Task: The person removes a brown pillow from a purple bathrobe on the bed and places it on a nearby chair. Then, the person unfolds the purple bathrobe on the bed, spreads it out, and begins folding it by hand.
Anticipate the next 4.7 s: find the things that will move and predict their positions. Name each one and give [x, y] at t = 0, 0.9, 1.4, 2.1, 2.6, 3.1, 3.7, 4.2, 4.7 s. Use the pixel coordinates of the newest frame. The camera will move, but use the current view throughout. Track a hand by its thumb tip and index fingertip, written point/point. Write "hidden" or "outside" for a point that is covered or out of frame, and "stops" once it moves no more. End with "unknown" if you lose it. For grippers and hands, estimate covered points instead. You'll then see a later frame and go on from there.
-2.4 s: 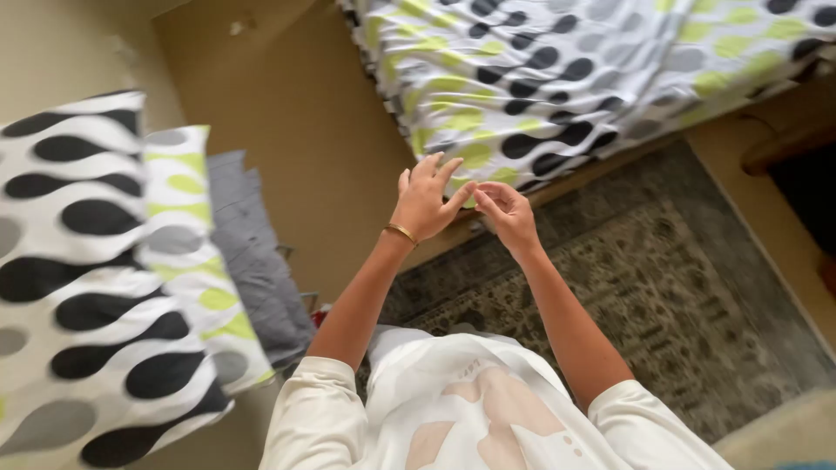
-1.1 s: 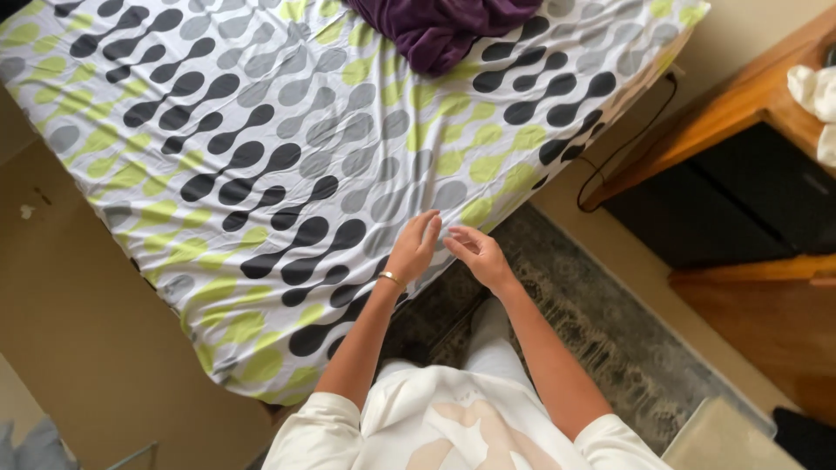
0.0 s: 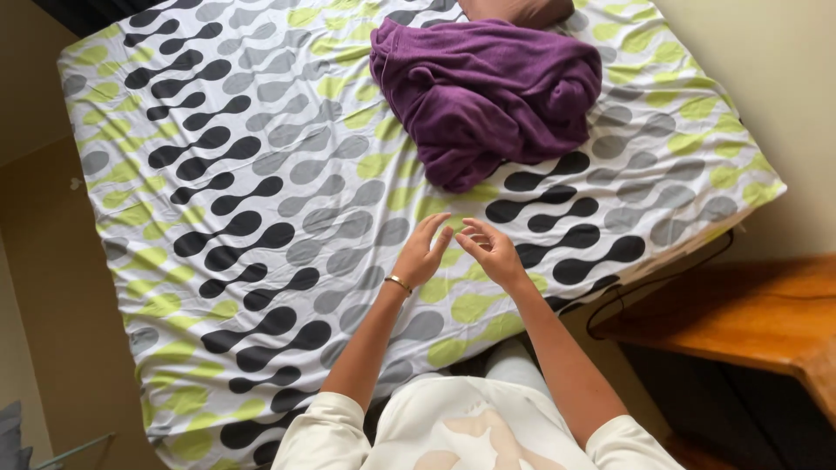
brown pillow: [515, 10] [515, 10] [515, 10] [515, 10] [502, 13] [480, 85] [411, 196] [366, 291] [309, 369]
left hand: [448, 231]/[450, 215] [501, 65]/[489, 53] [480, 38]/[467, 19] [480, 33]/[462, 30] [449, 13]/[450, 37] [454, 49]/[441, 60] [392, 196]/[375, 197] [328, 344]/[309, 356] outside
right hand: [455, 240]/[461, 222] [495, 91]/[497, 75] [479, 52]/[480, 26] outside [505, 7]/[510, 16] [517, 96]/[519, 125] [454, 165]/[457, 164] [381, 288]/[389, 265] [290, 375]/[292, 330]

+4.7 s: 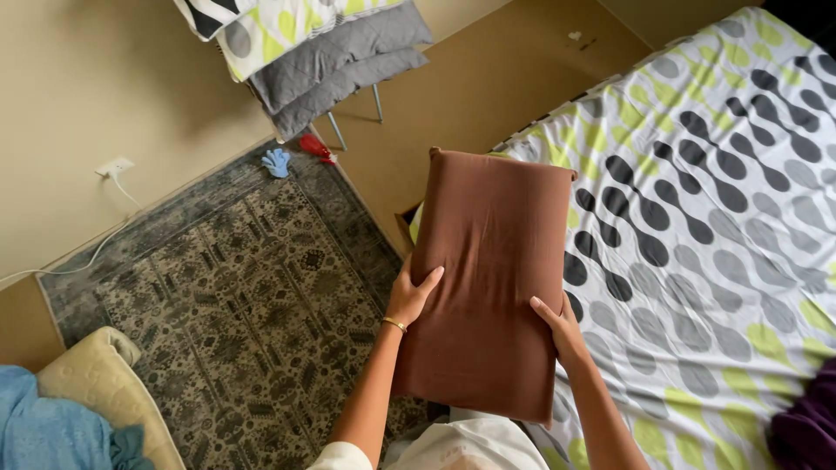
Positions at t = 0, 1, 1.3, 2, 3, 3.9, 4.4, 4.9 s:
brown pillow: [486, 285] [375, 109] [321, 34] outside outside outside hidden hidden
left hand: [449, 265]/[425, 248] [329, 98]/[315, 110] [278, 22]/[275, 36] outside outside outside [346, 124]/[380, 136] [399, 182]/[425, 193]
right hand: [526, 296]/[549, 283] [403, 105]/[439, 105] [357, 46]/[396, 50] outside outside [321, 13]/[347, 21] [339, 134]/[360, 148] [386, 181]/[405, 197]

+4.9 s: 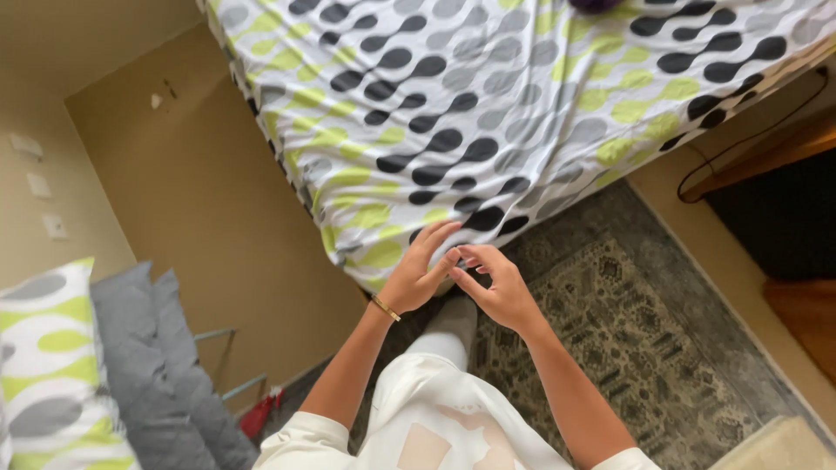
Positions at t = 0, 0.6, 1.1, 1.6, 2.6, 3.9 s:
purple fleece bathrobe: [594, 5] [594, 5] [594, 5] [594, 5] outside [549, 8]
left hand: [457, 253]/[462, 221] [516, 119]/[515, 92] [583, 37]/[572, 15] outside outside [489, 107]/[481, 120]
right hand: [449, 272]/[457, 249] [505, 133]/[511, 119] [580, 48]/[578, 37] outside [587, 3]/[600, 20] [492, 128]/[498, 137]

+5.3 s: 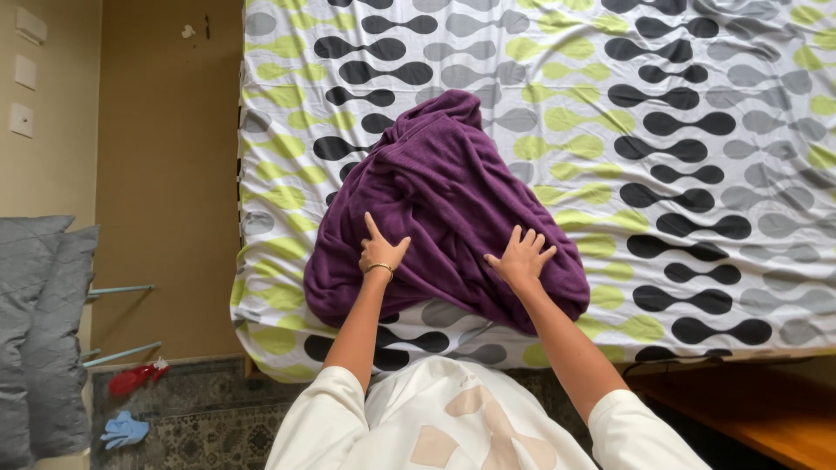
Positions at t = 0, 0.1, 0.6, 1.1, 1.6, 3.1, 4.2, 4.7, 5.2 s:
purple fleece bathrobe: [441, 219] [441, 215] [449, 190] [453, 137] [454, 149] [454, 136] [456, 103] [453, 95] [474, 112]
left hand: [406, 239]/[364, 216] [405, 237]/[362, 215] [378, 216]/[361, 210] [365, 157]/[354, 162] [427, 268]/[420, 254] [397, 260]/[377, 236] [362, 180]/[356, 176] [374, 148]/[363, 135] [329, 189]/[321, 178]
right hand: [491, 256]/[519, 230] [496, 256]/[523, 225] [561, 117]/[560, 115] [519, 89]/[520, 83] [489, 249]/[504, 243] [488, 229]/[509, 227] [467, 151]/[466, 141] [469, 124]/[454, 107] [600, 119]/[595, 114]

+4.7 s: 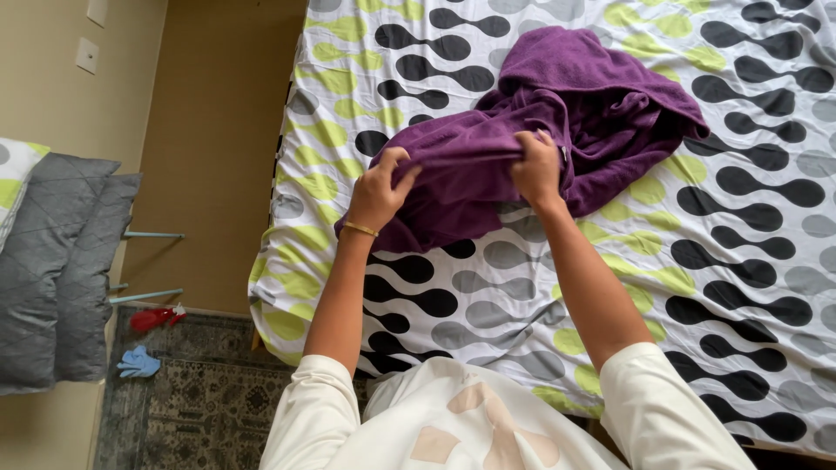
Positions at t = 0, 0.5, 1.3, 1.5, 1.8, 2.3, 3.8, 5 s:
purple fleece bathrobe: [516, 141] [532, 154] [517, 170] [527, 171] [519, 171] [526, 137] [509, 156] [512, 152]
left hand: [417, 173]/[409, 157] [362, 200]/[356, 189] [414, 198]/[402, 168] [469, 287]/[486, 279] [472, 222]/[439, 170] [411, 55]/[394, 69] [382, 250]/[377, 235] [326, 188]/[331, 181]
right hand: [523, 157]/[512, 137] [672, 181]/[667, 174] [528, 190]/[534, 190] [504, 189]/[532, 183] [518, 276]/[523, 264] [645, 87]/[617, 92] [551, 309]/[554, 311] [568, 209]/[567, 195]

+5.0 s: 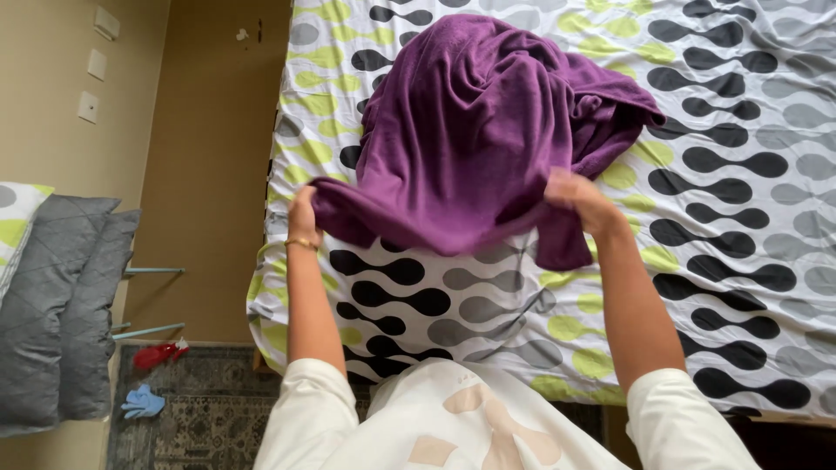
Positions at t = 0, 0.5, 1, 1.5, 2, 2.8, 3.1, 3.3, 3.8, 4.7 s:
purple fleece bathrobe: [486, 137] [487, 113] [482, 105] [484, 106] [492, 134] [504, 136] [494, 131] [512, 129] [513, 152] [499, 138]
left hand: [317, 189]/[321, 183] [362, 214]/[362, 212] [365, 199]/[374, 193] [362, 214]/[361, 212] [426, 240]/[423, 215] [489, 240]/[489, 226] [393, 213]/[393, 198] [365, 201]/[358, 188] [365, 218]/[374, 206] [370, 212]/[371, 196]
right hand: [543, 182]/[541, 172] [491, 225]/[503, 220] [460, 176]/[487, 177] [569, 103]/[569, 92] [535, 299]/[538, 301] [480, 257]/[487, 246] [554, 219]/[548, 197] [635, 188]/[634, 176] [633, 197]/[626, 192] [553, 212]/[550, 210]

